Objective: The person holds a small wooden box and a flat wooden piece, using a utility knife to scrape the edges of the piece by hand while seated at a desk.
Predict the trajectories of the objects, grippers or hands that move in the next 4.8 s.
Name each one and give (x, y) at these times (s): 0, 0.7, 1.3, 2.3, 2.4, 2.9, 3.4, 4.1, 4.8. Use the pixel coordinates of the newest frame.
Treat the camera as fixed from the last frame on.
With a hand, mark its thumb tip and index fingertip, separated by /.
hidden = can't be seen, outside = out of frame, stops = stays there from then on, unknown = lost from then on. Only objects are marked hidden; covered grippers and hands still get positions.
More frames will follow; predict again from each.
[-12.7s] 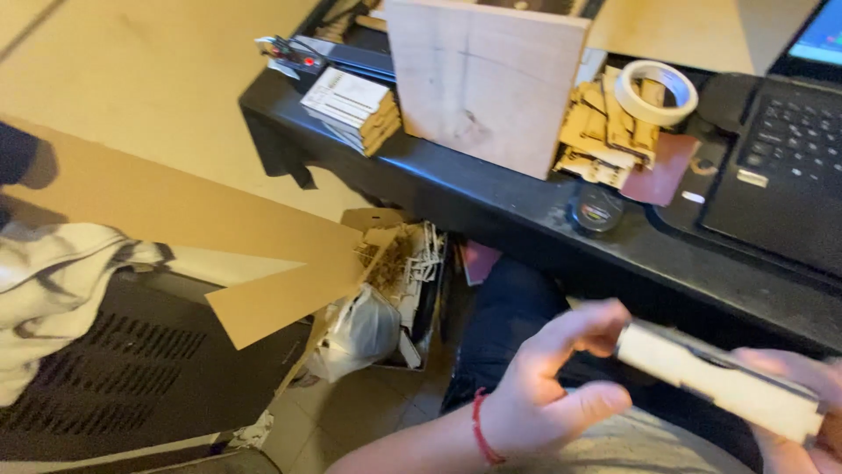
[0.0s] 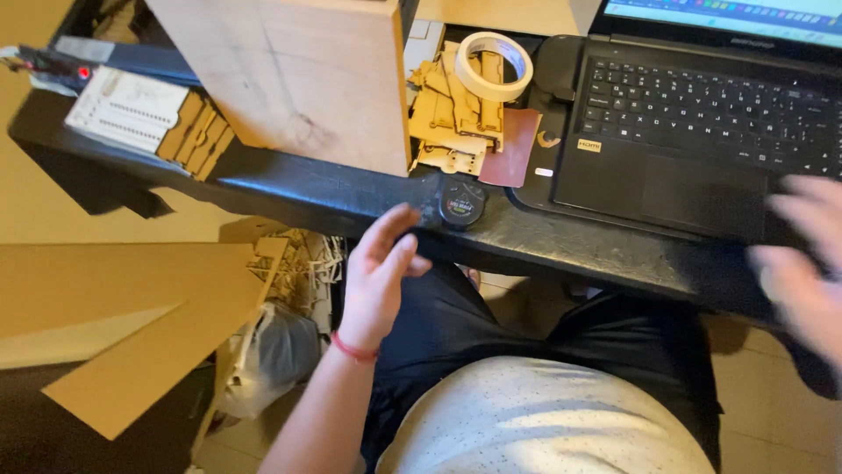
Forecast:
round black tin: (460, 203) (471, 202) (339, 198) (324, 190) stops
pile of laser-cut wooden pieces: (458, 105) (458, 105) (447, 108) (481, 81) (476, 85) (464, 106) (474, 86) (499, 43) (466, 101)
roll of masking tape: (493, 66) (493, 66) (493, 66) (487, 45) (484, 49) (493, 59) stops
left hand: (411, 240)/(409, 211) (493, 233)/(457, 186) (363, 206)/(321, 196) (460, 202)/(442, 159) (461, 206)/(442, 159) (456, 171)/(435, 135) (455, 174)/(430, 135) (462, 176)/(440, 134) (460, 179)/(438, 135)
right hand: (709, 244)/(712, 196) (517, 196)/(508, 163) (439, 179)/(421, 103) (484, 106)/(473, 47) (481, 118)/(469, 52) (476, 158)/(462, 98) (488, 126)/(473, 73) (528, 63)/(523, 8) (476, 140)/(453, 91)

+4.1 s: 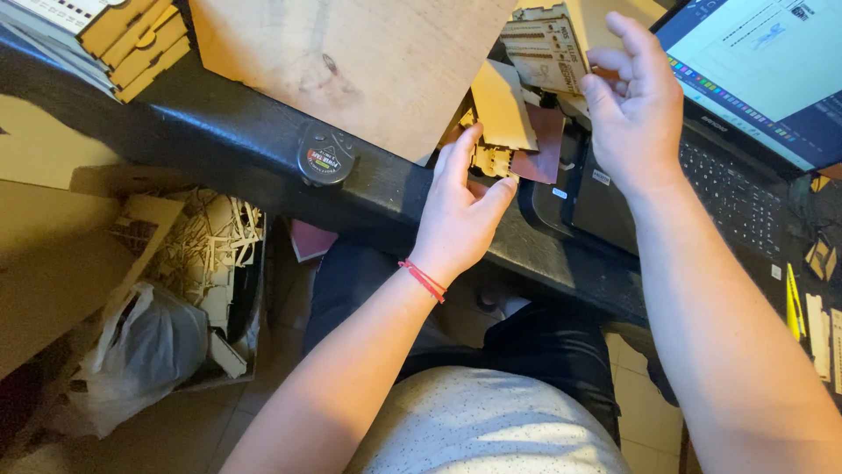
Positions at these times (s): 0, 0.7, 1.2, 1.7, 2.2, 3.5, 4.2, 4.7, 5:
pile of laser-cut wooden pieces: (547, 50) (500, 99) (524, 71) (521, 75) (515, 93) (509, 93) (534, 65) (501, 68) (500, 64)
roll of masking tape: (529, 58) (529, 61) (534, 48) (531, 56) (527, 55) (536, 50) (546, 47) (552, 66) (554, 66)
reddish sandpaper sheet: (541, 145) (541, 145) (541, 145) (541, 145) hidden hidden hidden (486, 99) hidden
left hand: (511, 179)/(483, 127) (507, 182)/(481, 128) (505, 182)/(475, 127) (507, 219)/(476, 163) (501, 203)/(499, 142) (498, 175)/(485, 130) (493, 193)/(479, 154) (488, 190)/(482, 158) (484, 192)/(479, 160)
right hand: (587, 80)/(613, 24) (508, 143)/(512, 84) (554, 105)/(613, 17) (542, 117)/(588, 40) (534, 148)/(548, 70) (532, 147)/(539, 70) (560, 105)/(564, 57) (535, 129)/(513, 87) (522, 126)/(504, 85)

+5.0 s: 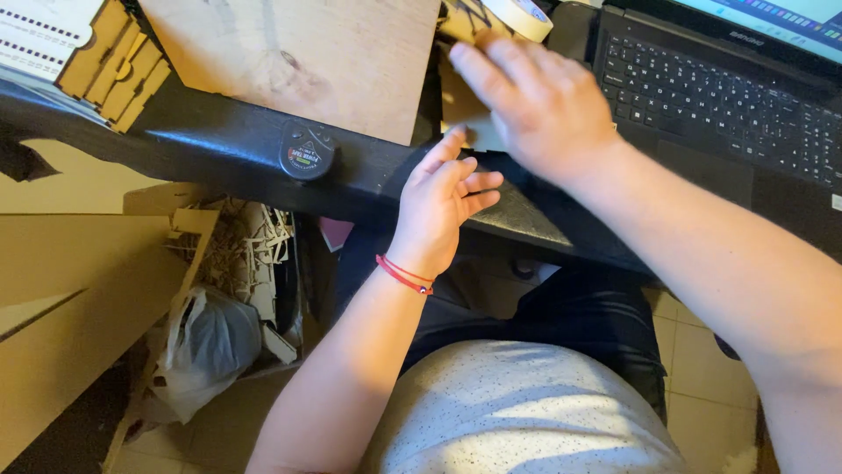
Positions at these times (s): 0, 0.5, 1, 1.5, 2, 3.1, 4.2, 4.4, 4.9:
pile of laser-cut wooden pieces: (471, 22) (474, 40) (455, 87) stops
flat tabbed wooden panel: (468, 112) (474, 168) (454, 273) (587, 274) (708, 318) outside (781, 384) (776, 385) outside
left hand: (468, 165)/(464, 131) (452, 234)/(449, 192) (388, 322)/(399, 297) (522, 354)/(539, 336) (650, 342)/(654, 319) (761, 392)/(729, 407) (738, 467)/outside (738, 470)/outside (733, 428)/(712, 458)
right hand: (497, 88)/(465, 48) (480, 105)/(445, 88) (485, 161)/(461, 101) (605, 284)/(572, 261) (734, 334)/(677, 296) outside (758, 412)/(710, 428) (756, 413)/(695, 411) (754, 433)/(740, 434)

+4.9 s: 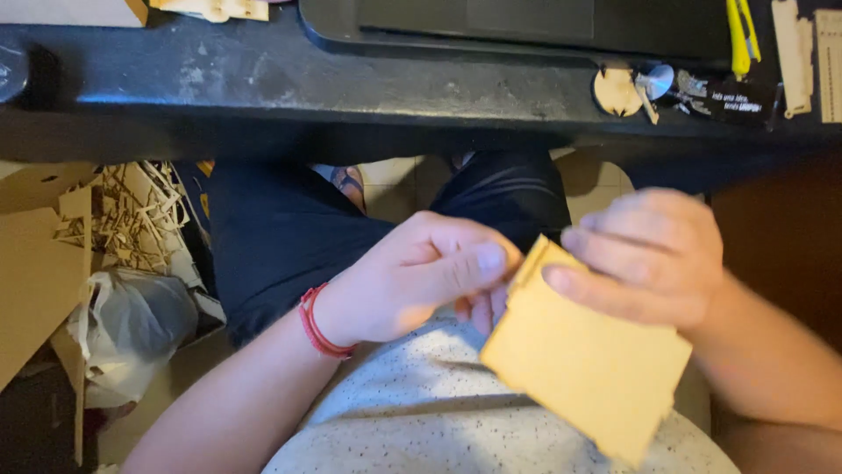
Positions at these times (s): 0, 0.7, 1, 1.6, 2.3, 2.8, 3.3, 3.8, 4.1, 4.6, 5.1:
flat tabbed wooden panel: (588, 349) (551, 234) (550, 235) (545, 245) (512, 260) (494, 218) (502, 264) (512, 308) (516, 304) (507, 272) (451, 217)
left hand: (511, 263)/(504, 302) (486, 224)/(463, 243) (483, 223)/(474, 226) (478, 231)/(474, 241) (486, 254)/(473, 245) (474, 207)/(463, 201) (514, 263)/(504, 242) (496, 378)/(533, 279) (526, 324)/(492, 257) (524, 274)/(470, 240) (441, 181)/(407, 210)
right hand: (570, 264)/(553, 269) (576, 242)/(558, 201) (572, 243)/(557, 201) (570, 251)/(549, 214) (541, 285)/(515, 252) (557, 258)/(542, 258) (531, 271)/(540, 250) (579, 289)/(542, 278) (564, 274)/(546, 255) (551, 262)/(571, 285) (686, 72)/(665, 71)

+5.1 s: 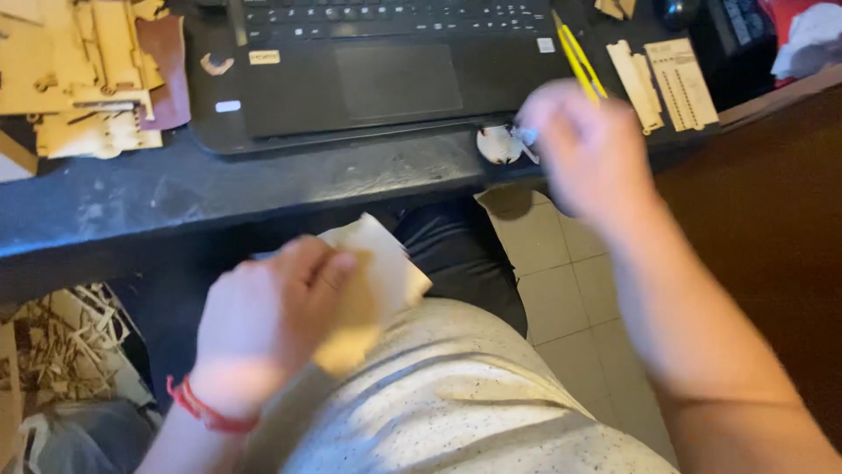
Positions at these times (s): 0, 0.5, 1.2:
flat tabbed wooden panel: (368, 290) (349, 255) (347, 257)
yellow utility knife: (579, 59) (592, 66) (381, 212)
left hand: (350, 260)/(326, 293) (323, 220)/(308, 254) (322, 223)/(315, 254)
right hand: (534, 126)/(521, 125) (586, 67)/(590, 26) (389, 225)/(353, 189)

